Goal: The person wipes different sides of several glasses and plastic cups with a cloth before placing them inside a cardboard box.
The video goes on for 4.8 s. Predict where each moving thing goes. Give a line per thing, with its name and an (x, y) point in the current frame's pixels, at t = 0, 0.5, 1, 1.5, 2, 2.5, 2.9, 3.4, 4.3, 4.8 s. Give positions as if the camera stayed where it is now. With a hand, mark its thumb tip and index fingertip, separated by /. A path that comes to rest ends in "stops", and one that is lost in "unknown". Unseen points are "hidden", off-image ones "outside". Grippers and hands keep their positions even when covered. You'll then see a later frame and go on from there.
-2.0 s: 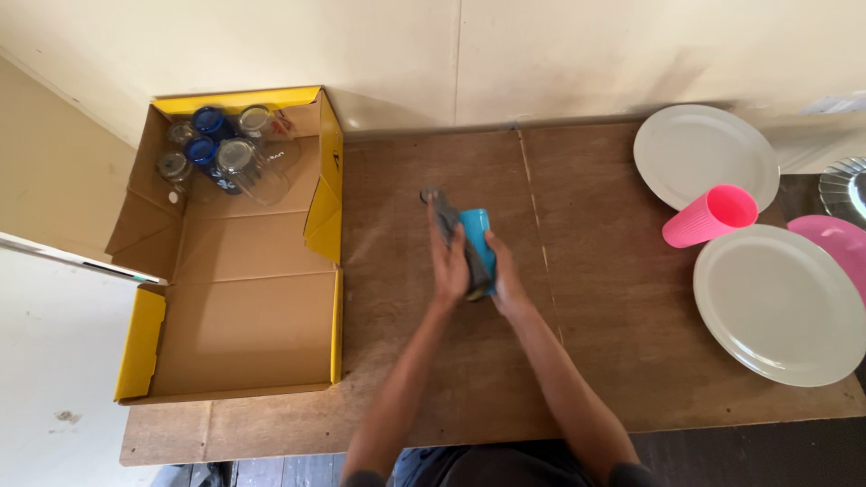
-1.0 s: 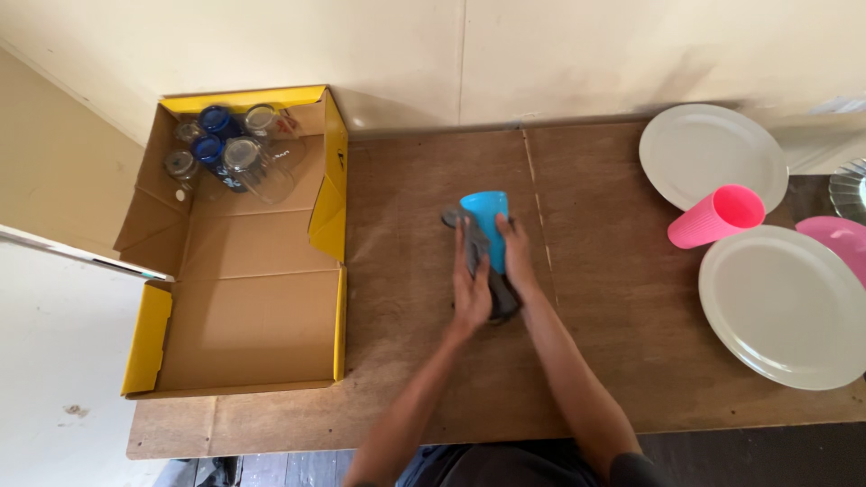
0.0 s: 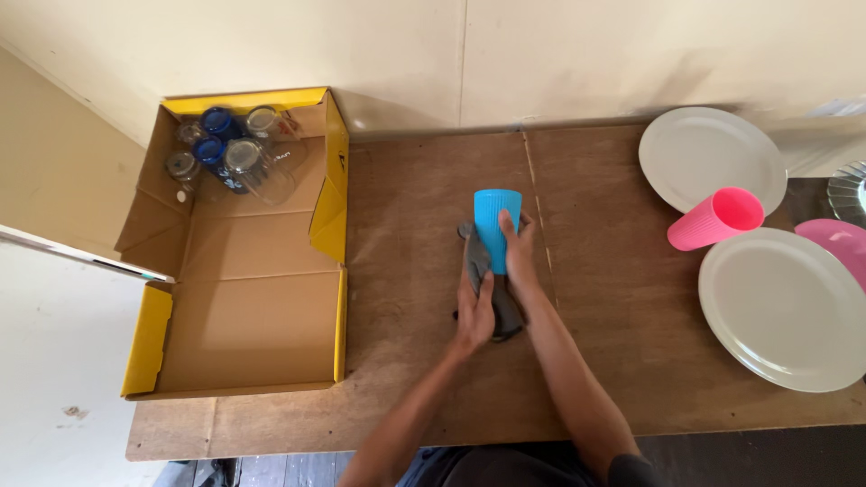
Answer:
blue ribbed plastic cup: (495, 229) (480, 260) (492, 236) (480, 235) (487, 269) (469, 307) (479, 294) (485, 265) (471, 293) (488, 255)
gray and yellow cloth: (486, 277) (457, 245) (476, 257) (471, 265) (458, 250) (478, 258) (476, 251) (464, 240) (484, 244) (469, 225)
left hand: (486, 272)/(472, 244) (452, 228)/(452, 213) (477, 246)/(465, 225) (476, 259)/(449, 232) (459, 221)/(457, 242) (479, 225)/(463, 229) (488, 212)/(466, 232) (476, 205)/(464, 232) (495, 204)/(473, 218) (473, 189)/(474, 218)
right hand: (507, 215)/(513, 213) (493, 243)/(474, 244) (492, 238)/(479, 239) (488, 233)/(483, 230) (489, 266)/(463, 265) (448, 287)/(458, 257) (479, 270)/(463, 264) (481, 265)/(464, 255) (467, 272)/(463, 261) (489, 255)/(468, 257)

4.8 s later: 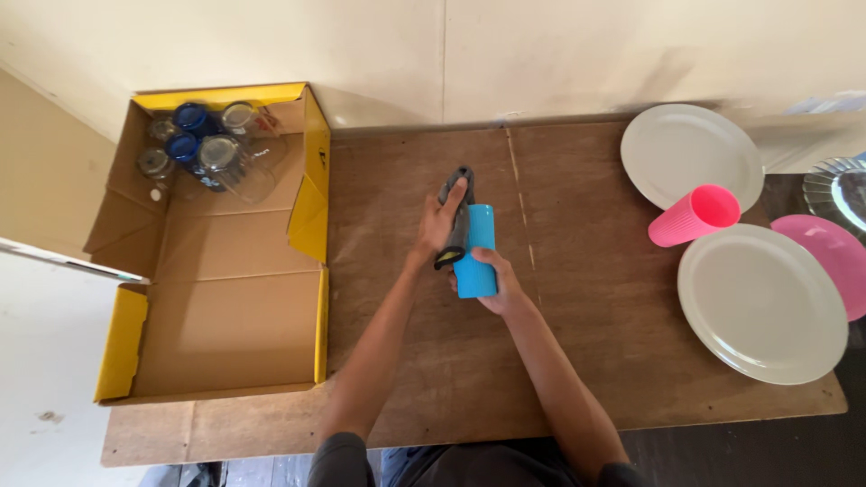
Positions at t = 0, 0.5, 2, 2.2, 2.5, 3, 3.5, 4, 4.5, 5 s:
blue ribbed plastic cup: (476, 250) (449, 287) (458, 234) (464, 233) (467, 254) (458, 244) (463, 251) (480, 209) (464, 244) (487, 221)
gray and yellow cloth: (457, 221) (466, 234) (431, 221) (437, 225) (443, 228) (433, 222) (441, 232) (461, 245) (430, 217) (462, 257)
left hand: (462, 185)/(462, 213) (470, 194)/(448, 214) (420, 179)/(424, 207) (428, 179)/(424, 208) (436, 183)/(424, 205) (429, 183)/(430, 210) (430, 200)/(438, 195) (469, 253)/(450, 213) (439, 214)/(418, 189) (453, 236)/(467, 232)
right hand: (477, 251)/(456, 253) (431, 266)/(450, 218) (486, 247)/(459, 257) (459, 262)/(475, 248) (451, 271)/(479, 248) (483, 253)/(451, 267) (478, 248)/(459, 243) (492, 205)/(468, 213) (481, 235)/(460, 231) (499, 217)/(486, 211)

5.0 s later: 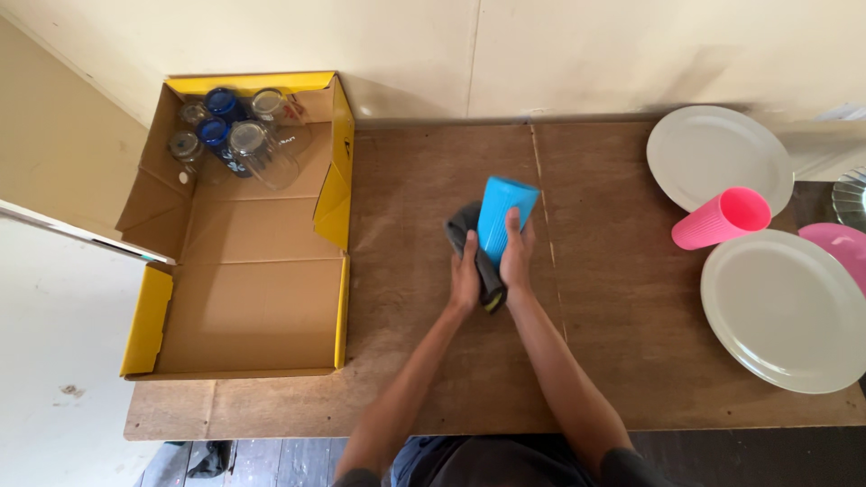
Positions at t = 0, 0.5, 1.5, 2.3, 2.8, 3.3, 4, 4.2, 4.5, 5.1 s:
blue ribbed plastic cup: (503, 219) (469, 231) (473, 245) (428, 235) (426, 235) (422, 234) (425, 232) (444, 210) (450, 207) (449, 251)
gray and yellow cloth: (476, 254) (433, 240) (447, 209) (390, 223) (384, 219) (379, 218) (397, 215) (423, 222) (436, 231) (424, 228)
left hand: (469, 233)/(482, 230) (426, 205)/(434, 229) (441, 186)/(436, 213) (373, 198)/(385, 217) (368, 197)/(380, 222) (365, 195)/(378, 223) (385, 201)/(401, 205) (429, 218)/(429, 202) (451, 240)/(422, 210) (424, 227)/(427, 218)
right hand: (516, 215)/(502, 210) (470, 251)/(501, 200) (474, 253)/(481, 240) (435, 115)/(472, 50) unknown

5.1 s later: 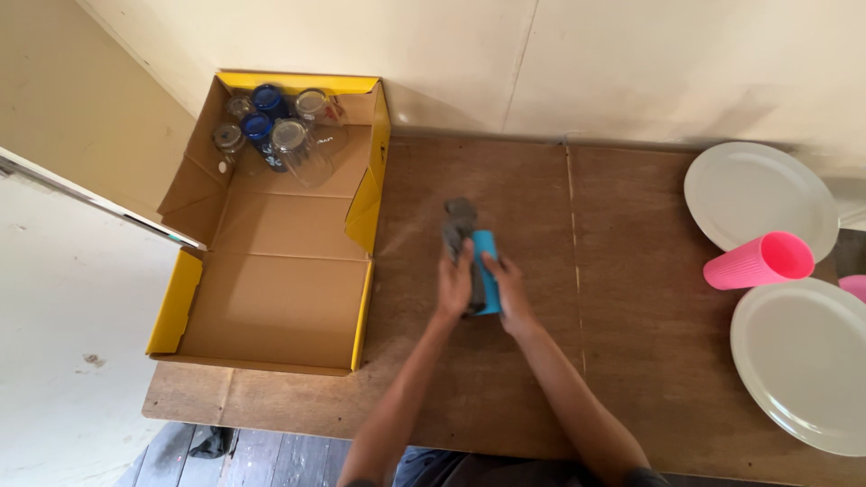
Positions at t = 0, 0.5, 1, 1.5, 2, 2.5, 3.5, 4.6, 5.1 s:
blue ribbed plastic cup: (486, 272) (514, 238) (489, 264) (492, 276) (475, 258) (421, 198) (346, 113) stops
gray and yellow cloth: (464, 246) (475, 279) (452, 263) (462, 258) (434, 246) (382, 243) (331, 172) (316, 169) (351, 172)
left hand: (465, 246)/(468, 237) (474, 271)/(485, 260) (444, 235)/(456, 251) (456, 237)/(466, 249) (442, 225)/(428, 243) (387, 223)/(373, 239) (339, 132)/(321, 133) (301, 126)/(293, 139) (325, 149)/(324, 142)
right hand: (486, 257)/(476, 257) (519, 242)/(546, 222) (479, 285)/(504, 262) (517, 270)/(489, 291) (469, 283)/(487, 242) (410, 219)/(429, 155) (337, 114)/(330, 75) (359, 110)/(368, 95) (439, 156)/(441, 148)

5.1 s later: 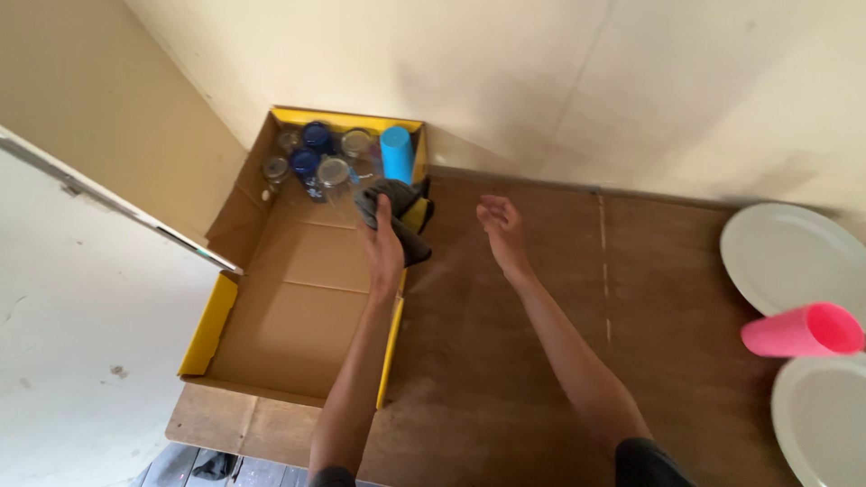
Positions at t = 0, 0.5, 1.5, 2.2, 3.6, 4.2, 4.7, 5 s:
gray and yellow cloth: (401, 219) (493, 267) (674, 351) (861, 318) (801, 376) (680, 342) (584, 314) (556, 304)
pink ribbed plastic cup: (804, 331) (804, 331) (804, 331) (789, 338) (722, 333) (631, 320) (575, 341) (557, 337)
left hand: (380, 198)/(378, 189) (480, 238)/(487, 246) (681, 326)/(669, 310) outside/(864, 290) (815, 409)/(790, 344) (693, 366)/(666, 309) (580, 296)/(574, 272) (554, 286)/(554, 269)
right hand: (481, 208)/(483, 200) (554, 261)/(553, 250) (855, 391)/outside (864, 377)/outside (851, 352)/(787, 331) (714, 323)/(665, 313) (628, 330)/(594, 326) (586, 332)/(563, 321)

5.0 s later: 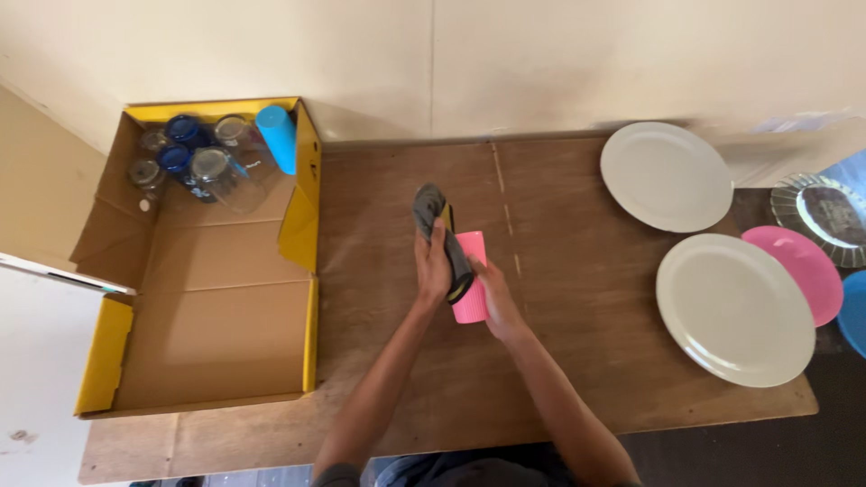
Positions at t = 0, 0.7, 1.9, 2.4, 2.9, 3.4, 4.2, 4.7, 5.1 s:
gray and yellow cloth: (445, 239) (436, 247) (450, 249) (456, 249) (462, 275) (447, 231) (460, 284) (447, 243) (467, 283)
pink ribbed plastic cup: (471, 276) (457, 265) (473, 257) (479, 269) (472, 238) (475, 275) (470, 248) (473, 281) (481, 247)
left hand: (437, 222)/(439, 208) (434, 227)/(437, 212) (459, 248)/(430, 216) (458, 236)/(446, 214) (470, 279)/(450, 247) (438, 216)/(441, 203) (468, 280)/(442, 250) (439, 225)/(438, 211) (473, 275)/(453, 246)
right hand: (474, 257)/(455, 253) (460, 250)/(448, 243) (488, 248)/(470, 244) (488, 257)/(470, 255) (488, 227)/(477, 220) (493, 255)/(471, 251) (486, 238)/(478, 228) (487, 265)/(464, 261) (491, 237)/(470, 243)

